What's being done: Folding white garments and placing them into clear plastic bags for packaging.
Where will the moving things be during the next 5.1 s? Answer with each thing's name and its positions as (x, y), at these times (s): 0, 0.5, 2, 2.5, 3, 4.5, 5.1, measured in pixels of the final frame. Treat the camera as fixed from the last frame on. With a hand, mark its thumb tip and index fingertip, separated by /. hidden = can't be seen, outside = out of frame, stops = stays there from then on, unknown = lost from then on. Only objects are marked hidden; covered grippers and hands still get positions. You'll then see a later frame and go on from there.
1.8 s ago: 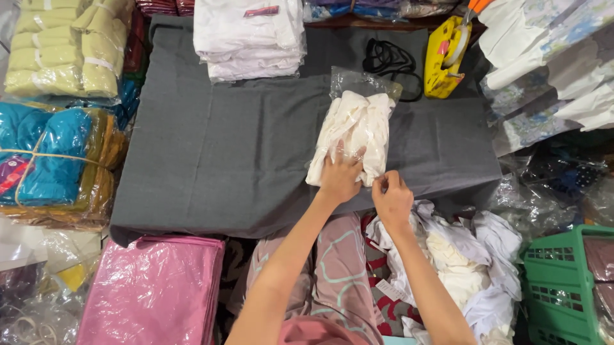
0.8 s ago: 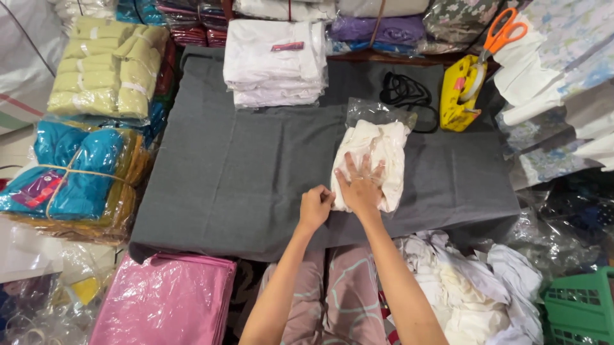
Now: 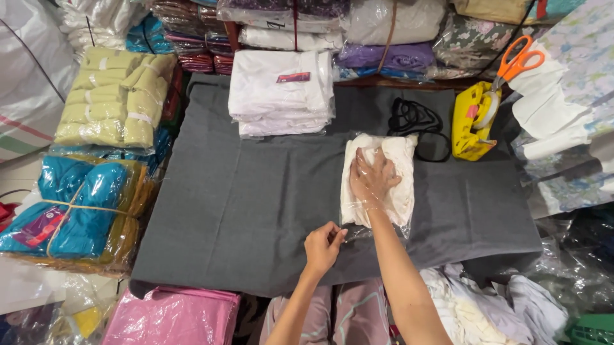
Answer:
left hand: (344, 232)/(339, 239) (345, 234)/(342, 240) (346, 229)/(343, 236) (335, 224)/(334, 228) (341, 225)/(355, 219) (348, 194)/(344, 199) (381, 196)/(383, 179)
right hand: (353, 162)/(358, 151) (347, 194)/(361, 176) (363, 151)/(391, 142) (370, 259)/(378, 238) (416, 246)/(405, 229) (417, 209)/(420, 219) (381, 202)/(386, 186)

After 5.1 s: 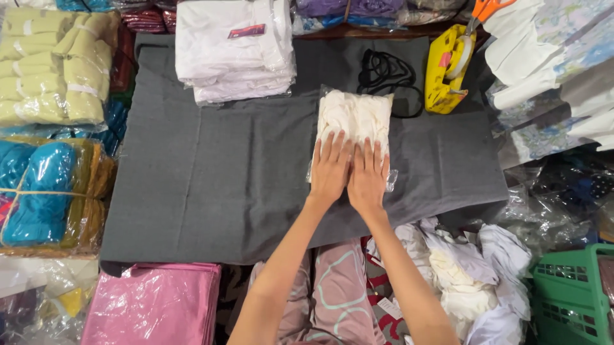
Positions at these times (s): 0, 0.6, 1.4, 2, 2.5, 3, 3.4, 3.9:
left hand: (352, 156)/(353, 138) (349, 136)/(350, 116) (328, 130)/(336, 127) (355, 180)/(354, 157) (325, 174)/(326, 152) (316, 158)/(312, 156) stops
right hand: (352, 162)/(357, 145) (351, 141)/(359, 117) (383, 135)/(374, 127) (404, 130)/(403, 119) (461, 78)/(464, 79) (462, 78)/(463, 80) (462, 81)/(463, 82) (465, 82)/(467, 83)

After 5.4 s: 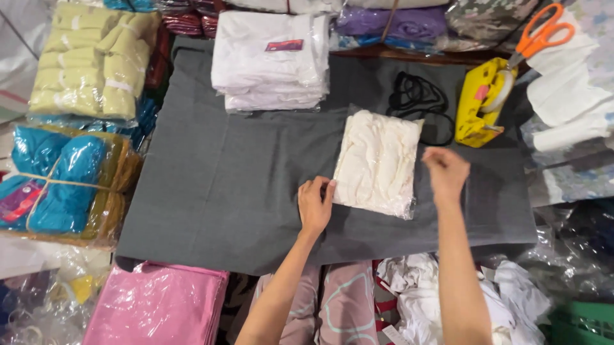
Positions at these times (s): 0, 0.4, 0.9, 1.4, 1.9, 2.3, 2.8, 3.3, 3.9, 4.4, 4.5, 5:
cream garment in clear plastic bag: (377, 164) (379, 162) (378, 160) (377, 165) (369, 161) (316, 203) (317, 204) (315, 198) (345, 217) (319, 198) (316, 190) (276, 43)
left hand: (334, 182)/(330, 187) (333, 181)/(330, 186) (333, 181)/(331, 185) (366, 229)/(363, 207) (324, 180)/(326, 168) (283, 191)/(274, 176) (316, 203)/(318, 180) (327, 206)/(343, 181) (341, 219)/(350, 198) (285, 197)/(271, 169) (281, 188)/(269, 167) (240, 40)/(213, 22)
right hand: (425, 158)/(428, 147) (344, 181)/(354, 176) (346, 186)/(364, 182) (389, 202)/(411, 202) (402, 199)/(402, 187) (348, 203)/(360, 183) (327, 204)/(345, 182) (333, 233)/(367, 227) (366, 232)/(412, 203) (352, 219)/(363, 207) (355, 203)/(365, 195) (310, 84)/(322, 58)

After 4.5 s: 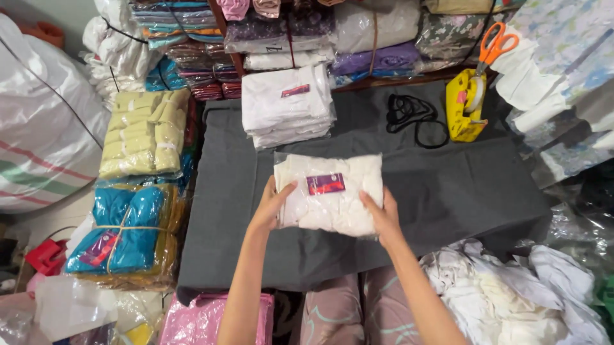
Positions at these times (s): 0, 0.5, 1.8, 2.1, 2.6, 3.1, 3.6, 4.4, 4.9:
cream garment in clear plastic bag: (328, 194) (281, 87) (284, 102) (282, 97) stops
white pants: (549, 286) (549, 286) (549, 286) (549, 286) (549, 286) (549, 286) outside (442, 321) (356, 265)
left hand: (298, 184)/(287, 173) (255, 85)/(234, 77) (266, 85)/(265, 76) (281, 96)/(276, 83) (447, 246)/(450, 236) (468, 327)/(471, 327) (453, 334)/(450, 339) (425, 341)/(431, 342) (337, 237)/(346, 240)
right hand: (361, 192)/(369, 187) (311, 107)/(317, 88) (288, 99)/(302, 76) (336, 123)/(343, 100) (479, 317)/(497, 314) outside outside (490, 318)/(482, 314) (375, 336)/(382, 313)

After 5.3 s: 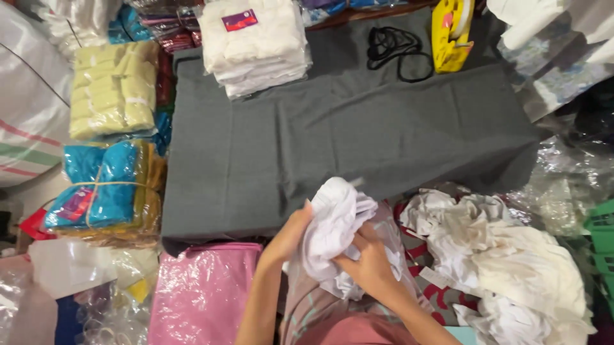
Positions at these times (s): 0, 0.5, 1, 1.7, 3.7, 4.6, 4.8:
white pants: (338, 233) (324, 234) (314, 246) (305, 249) (310, 160) (332, 124) (333, 116)
left hand: (312, 211)/(328, 207) (323, 254)/(312, 247) (298, 235)/(292, 209) (281, 230)/(259, 225) (160, 133)/(143, 145) (178, 128)/(168, 134) (185, 127)/(176, 127)
right hand: (333, 260)/(334, 237) (317, 252)/(326, 198) (334, 233)/(326, 210) (343, 222)/(340, 217) (546, 113)/(563, 116) (543, 96)/(570, 91) (515, 126)/(557, 118)

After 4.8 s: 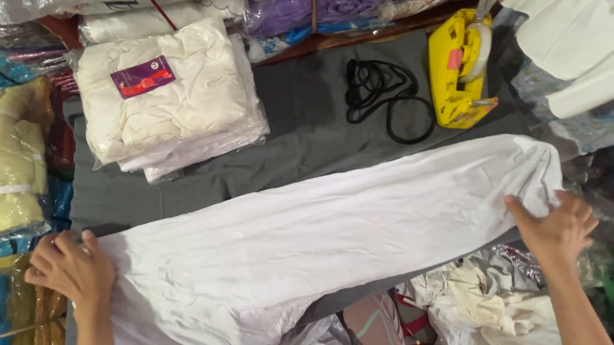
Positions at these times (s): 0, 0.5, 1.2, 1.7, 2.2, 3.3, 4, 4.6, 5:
white pants: (293, 244) (291, 240) (290, 241) (298, 246) (294, 245) (254, 275) outside (263, 298) (255, 318)
left hand: (85, 233)/(70, 237) (129, 265)/(118, 255) (143, 266)/(130, 245) (146, 269)/(135, 247) (145, 268)/(133, 246) outside outside outside outside
right hand: (516, 197)/(566, 191) (573, 152)/(573, 138) (549, 151)/(560, 156) (563, 147)/(565, 131) (573, 146)/(573, 141) outside outside outside outside

